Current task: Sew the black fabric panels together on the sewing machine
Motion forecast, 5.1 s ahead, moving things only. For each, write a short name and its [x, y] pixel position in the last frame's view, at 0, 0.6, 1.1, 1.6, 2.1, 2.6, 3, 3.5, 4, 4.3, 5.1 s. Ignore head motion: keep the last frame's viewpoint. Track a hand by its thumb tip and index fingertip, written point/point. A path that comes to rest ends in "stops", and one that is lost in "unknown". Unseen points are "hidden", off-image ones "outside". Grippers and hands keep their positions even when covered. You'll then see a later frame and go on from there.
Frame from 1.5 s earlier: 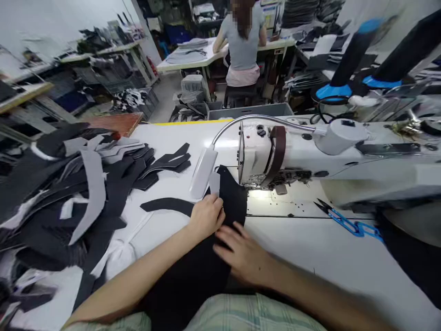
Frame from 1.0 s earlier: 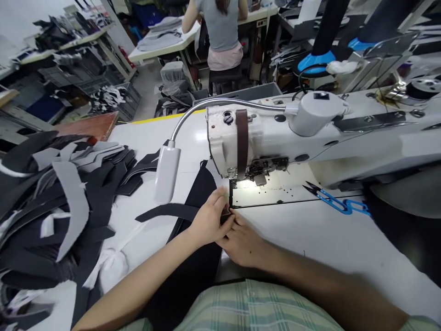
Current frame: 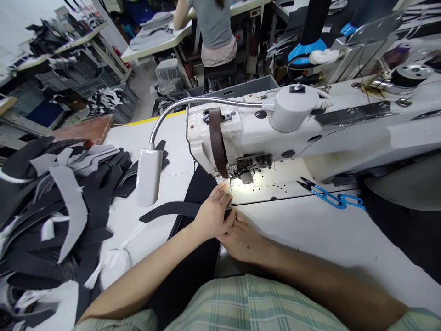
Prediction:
large black fabric panel: [195, 250] [194, 250] [195, 248] [197, 243] [197, 250] [193, 256] [197, 249] [192, 244] [198, 234] [197, 220] [198, 188]
narrow curved black fabric strip: [183, 208] [181, 210] [180, 207] [201, 206] [191, 211] [180, 217] [185, 228] [187, 217] [186, 207] [205, 197] hidden
left hand: [231, 210]/[234, 203] [229, 211]/[233, 205] [225, 202]/[226, 199] [172, 194]/[175, 194] [103, 248]/[107, 247] [216, 205]/[222, 203] [223, 211]/[231, 200] [220, 199]/[227, 192] [217, 198]/[223, 192] [222, 198]/[225, 194] [220, 201]/[226, 194]
right hand: [221, 235]/[212, 233] [223, 240]/[212, 232] [225, 237]/[213, 221] [232, 233]/[214, 223] [232, 231]/[213, 223] [221, 244]/[208, 234] [220, 242]/[210, 232] [225, 238]/[214, 222] [229, 230]/[218, 214] [222, 233]/[213, 219] [222, 229]/[216, 214]

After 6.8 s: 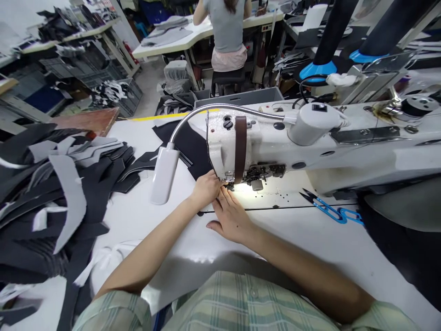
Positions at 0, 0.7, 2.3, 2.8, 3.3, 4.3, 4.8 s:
large black fabric panel: [193, 152] [185, 153] hidden [176, 263] [188, 269] [194, 253] [195, 248]
wide curved black piece with grey backing: hidden hidden outside [121, 201] [150, 204] [151, 215] [147, 215]
left hand: [221, 182]/[222, 188] [201, 173]/[206, 165] [9, 181]/outside [173, 193]/[185, 184] [203, 211]/[213, 202] [199, 202]/[215, 186] [202, 202]/[217, 189]
right hand: [206, 226]/[211, 198] [213, 220]/[212, 199] unknown

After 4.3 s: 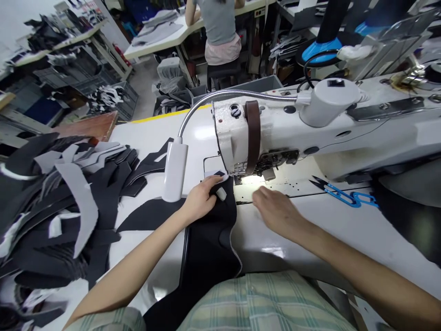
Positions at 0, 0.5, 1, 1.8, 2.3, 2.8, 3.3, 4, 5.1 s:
large black fabric panel: [209, 246] [209, 241] [207, 249] [213, 250] [216, 253] [215, 251] [216, 249] [211, 253] [207, 239]
wide curved black piece with grey backing: [162, 212] [158, 213] [159, 210] [180, 197] [183, 196] [185, 191] [192, 185] [198, 213] [225, 183]
left hand: [208, 197]/[223, 179] [211, 197]/[225, 182] [213, 197]/[229, 184] [221, 194]/[235, 182] [225, 194]/[237, 184] [226, 196]/[234, 191] [233, 190]/[235, 191] [231, 208]/[237, 197] [235, 199]/[237, 185]

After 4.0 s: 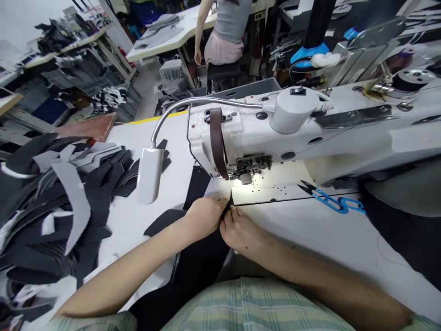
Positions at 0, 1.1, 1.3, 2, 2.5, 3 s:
large black fabric panel: [194, 256] [192, 241] [192, 235] [196, 196] [195, 182] [193, 174]
wide curved black piece with grey backing: [185, 215] [213, 186] [212, 184] [209, 183] [208, 180] [204, 175]
left hand: [218, 211]/[225, 200] [222, 202]/[226, 188] [223, 202]/[226, 189] [221, 199]/[225, 194] [224, 190]/[224, 193] [217, 195]/[224, 195]
right hand: [227, 222]/[227, 221] [227, 217]/[224, 209] [227, 217]/[224, 209] [233, 218]/[229, 221] [228, 210]/[224, 203] [227, 214]/[221, 206]

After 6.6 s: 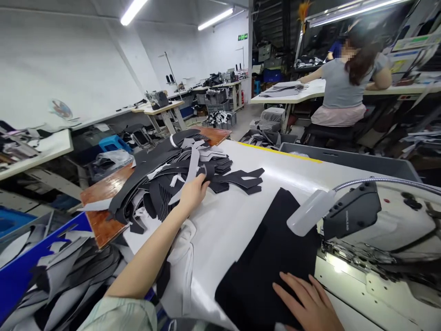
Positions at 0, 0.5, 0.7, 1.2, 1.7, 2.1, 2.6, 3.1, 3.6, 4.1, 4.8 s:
large black fabric panel: [272, 267] [253, 279] [255, 271] [259, 275] [262, 286] stops
narrow curved black fabric strip: [201, 173] [247, 234] [243, 237] [250, 216] [269, 228] [269, 229] [271, 231] [273, 231] [271, 232] [269, 232] [267, 247]
left hand: [206, 181]/[205, 180] [292, 238]/[294, 237] [296, 244]/[300, 239] [296, 227]/[286, 230] [326, 277]/[314, 274] [330, 277]/[326, 269] [331, 275]/[326, 268] [333, 276]/[329, 269] [328, 277]/[326, 276] [328, 274]/[322, 278] [307, 273]/[317, 269]
right hand: [291, 312]/[269, 286] [279, 304]/[264, 274] [284, 300]/[270, 273] [291, 308]/[276, 278] [284, 301]/[271, 278] [283, 304]/[271, 277] [279, 301]/[271, 281] [279, 303]/[273, 282] [283, 304]/[273, 284] [285, 304]/[274, 285] [288, 307]/[278, 281]

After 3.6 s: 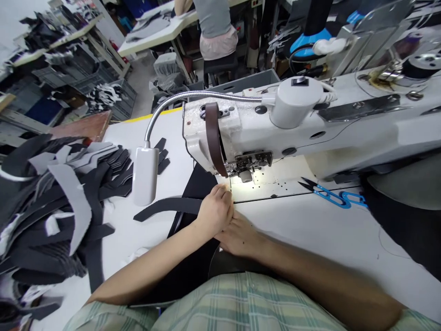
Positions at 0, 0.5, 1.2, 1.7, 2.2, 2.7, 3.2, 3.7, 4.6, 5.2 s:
large black fabric panel: [193, 250] [193, 250] [193, 248] [192, 246] [195, 233] [197, 207] [198, 189] [195, 178] [187, 157] [182, 148]
narrow curved black fabric strip: [179, 203] [177, 205] [186, 216] [184, 211] [186, 204] [191, 208] [191, 208] hidden hidden hidden
left hand: [230, 201]/[231, 200] [230, 199]/[229, 204] [221, 208]/[229, 199] [218, 195]/[224, 189] [217, 193]/[222, 190] [220, 194]/[224, 191] [218, 196]/[223, 193] [218, 200]/[224, 188] [219, 186]/[221, 190] [214, 183]/[221, 183]
right hand: [216, 241]/[207, 234] [217, 240]/[208, 234] [217, 242]/[206, 230] [223, 234]/[215, 216] [221, 232]/[213, 213] [216, 234]/[209, 219] [219, 228]/[209, 217] [224, 224]/[218, 210] [207, 236]/[210, 207] [206, 226]/[210, 196]

